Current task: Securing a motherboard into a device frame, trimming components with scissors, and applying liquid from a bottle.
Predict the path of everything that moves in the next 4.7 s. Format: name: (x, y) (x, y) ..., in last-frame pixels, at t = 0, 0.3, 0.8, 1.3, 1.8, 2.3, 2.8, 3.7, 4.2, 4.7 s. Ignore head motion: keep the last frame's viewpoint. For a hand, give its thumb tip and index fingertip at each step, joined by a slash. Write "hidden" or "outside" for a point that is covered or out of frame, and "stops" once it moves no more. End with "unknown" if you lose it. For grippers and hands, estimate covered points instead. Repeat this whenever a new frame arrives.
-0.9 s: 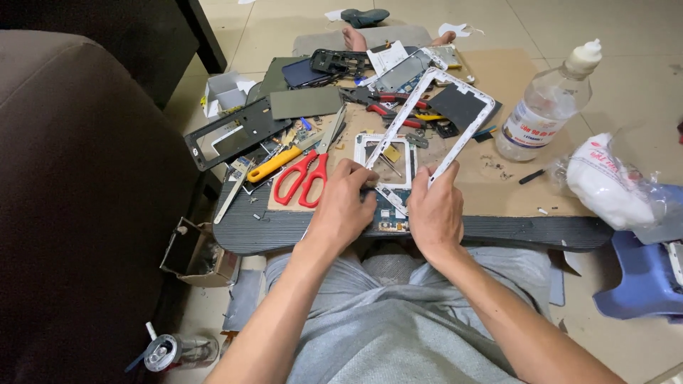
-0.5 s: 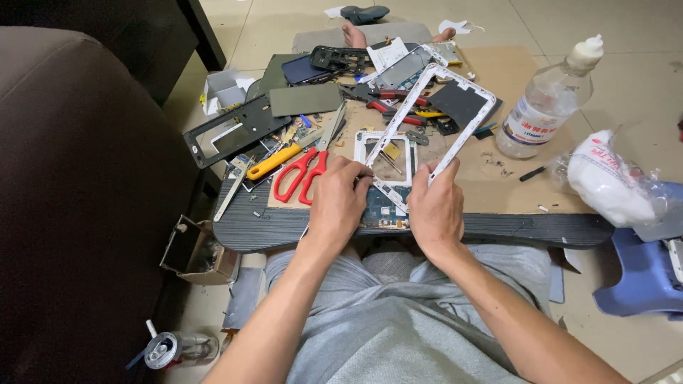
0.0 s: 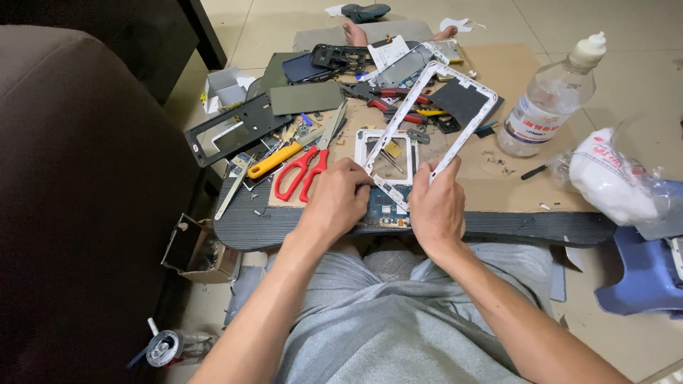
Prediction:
left hand: (365, 188)/(373, 187) (369, 176)/(371, 172) (376, 188)/(378, 182) (372, 187)/(372, 178) (364, 187)/(364, 179) (369, 189)/(369, 184) (371, 184)/(369, 180) (366, 186)/(365, 184) (372, 189)/(372, 183) (375, 184)/(376, 184)

